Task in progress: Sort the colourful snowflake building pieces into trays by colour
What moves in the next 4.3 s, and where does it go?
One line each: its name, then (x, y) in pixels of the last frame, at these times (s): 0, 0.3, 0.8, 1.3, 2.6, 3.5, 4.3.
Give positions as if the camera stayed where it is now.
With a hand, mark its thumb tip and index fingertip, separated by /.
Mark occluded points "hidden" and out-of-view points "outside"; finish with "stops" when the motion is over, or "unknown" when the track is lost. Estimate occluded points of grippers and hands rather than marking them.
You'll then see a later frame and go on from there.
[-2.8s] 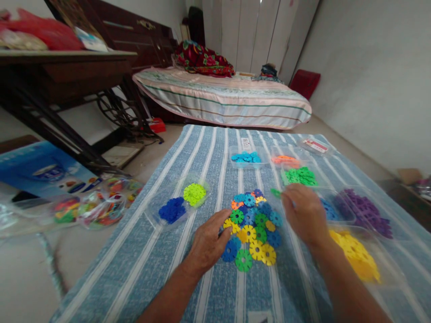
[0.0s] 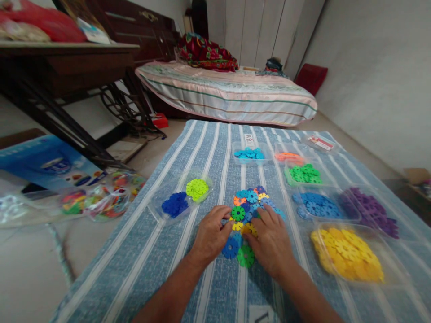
yellow snowflake piece: (249, 231) (249, 233) (295, 234) hidden hidden hidden hidden
yellow snowflake piece: (260, 248) (260, 248) (260, 248) (260, 248) (260, 248) (270, 234) hidden
right hand: (249, 231)/(249, 226) (253, 229)/(253, 231) (301, 230)/(300, 236) (305, 242)/(303, 239) (303, 247)/(301, 241) (280, 228)/(276, 234) (279, 245)/(275, 243)

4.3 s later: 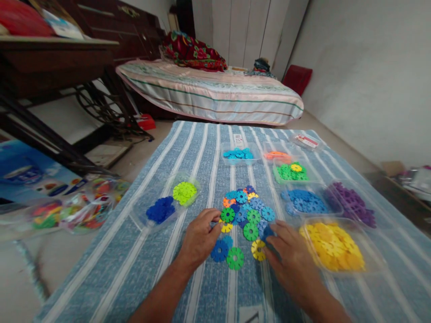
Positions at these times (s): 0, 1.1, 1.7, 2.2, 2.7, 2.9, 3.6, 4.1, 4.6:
right hand: (269, 245)/(265, 243) (291, 169)/(296, 170) (299, 167)/(299, 172) (335, 213)/(332, 216) (265, 234)/(264, 233) (262, 233)/(265, 232) (285, 216)/(283, 215) (266, 232)/(264, 225) (268, 233)/(266, 236)

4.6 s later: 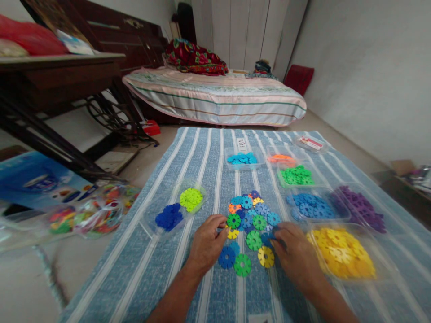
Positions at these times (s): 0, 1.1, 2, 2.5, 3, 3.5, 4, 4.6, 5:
yellow snowflake piece: (266, 257) (266, 257) (266, 257) (266, 257) (266, 257) (266, 257) (266, 255) (282, 258) (362, 254)
green snowflake piece: (242, 265) (242, 265) (242, 265) (243, 266) (254, 256) (310, 185) hidden hidden hidden
right hand: (275, 239)/(273, 241) (230, 225)/(231, 216) (257, 224)/(255, 219) (245, 272)/(242, 256) (261, 253)/(260, 258) (305, 186)/(305, 187) (267, 254)/(266, 245) (290, 254)/(289, 258) (341, 246)/(340, 236)

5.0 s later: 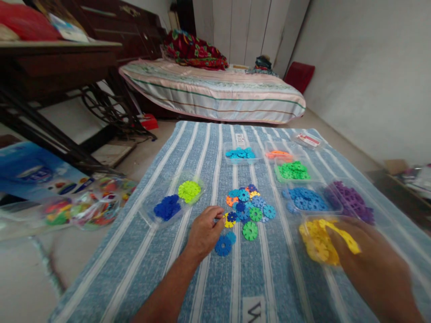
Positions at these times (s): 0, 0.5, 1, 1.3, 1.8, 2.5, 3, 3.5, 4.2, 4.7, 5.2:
blue snowflake piece: (223, 246) (222, 247) (232, 237) (306, 207) hidden hidden hidden hidden hidden hidden hidden
small turquoise snowflake piece: (231, 238) (231, 238) (231, 238) (231, 238) (230, 238) (238, 184) hidden hidden hidden hidden hidden
left hand: (223, 219)/(226, 214) (222, 220)/(226, 214) (222, 219)/(226, 214) (223, 219)/(227, 216) (227, 222)/(228, 227) (222, 220)/(226, 226) stops
right hand: (331, 235)/(330, 226) (224, 254)/(224, 237) (248, 233)/(245, 236) (297, 207)/(298, 204) (238, 240)/(235, 231) (238, 185)/(238, 183) (250, 206)/(250, 206) (254, 238)/(250, 236) (277, 195)/(277, 193) (253, 233)/(251, 228) (257, 232)/(258, 237)

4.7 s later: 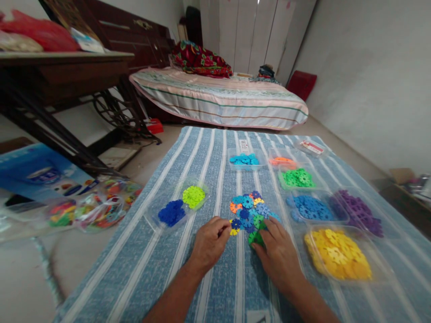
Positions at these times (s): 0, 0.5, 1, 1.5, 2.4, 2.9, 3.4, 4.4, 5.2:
left hand: (229, 227)/(231, 232) (229, 227)/(232, 231) (229, 227)/(232, 231) (229, 227)/(231, 232) (229, 227)/(231, 233) (232, 227)/(233, 224) (234, 228)/(238, 223) (225, 223)/(225, 222) (189, 203)/(190, 210)
right hand: (258, 242)/(256, 236) (262, 240)/(263, 245) (281, 204)/(280, 202) (261, 225)/(260, 217) (255, 211)/(255, 209) (244, 218)/(244, 215) (245, 228)/(244, 221) (246, 231)/(246, 220) (267, 225)/(261, 222)

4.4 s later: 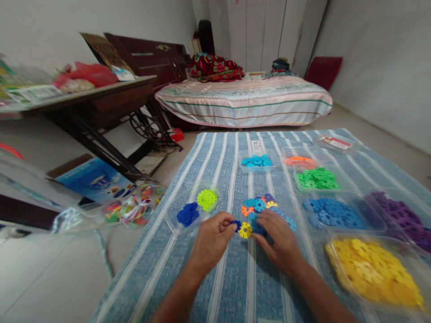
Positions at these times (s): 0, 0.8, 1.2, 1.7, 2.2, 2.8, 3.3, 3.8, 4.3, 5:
blue snowflake piece: (257, 224) (257, 224) (259, 225) (294, 228) hidden hidden hidden hidden hidden hidden
yellow snowflake piece: (245, 231) (245, 231) (245, 228) (245, 229) (254, 236) (315, 246) (397, 274) hidden hidden hidden
small dark blue snowflake piece: hidden hidden hidden (267, 229) (267, 229) (267, 229) (270, 230) (208, 210) (197, 212) hidden
left hand: (234, 225)/(235, 224) (200, 206)/(202, 211) (242, 227)/(243, 224) (241, 230)/(243, 230) (252, 236)/(251, 236) (259, 234)/(259, 238) (270, 234)/(268, 230) (208, 209)/(209, 213) (206, 210)/(207, 211) (248, 227)/(249, 226)
right hand: (256, 234)/(256, 223) (278, 229)/(272, 225) (257, 230)/(258, 220) (287, 220)/(287, 221) (264, 240)/(259, 233) (325, 254)/(323, 253) (372, 260)/(371, 255) (287, 231)/(286, 227) (286, 233)/(284, 226) (291, 227)/(289, 221)

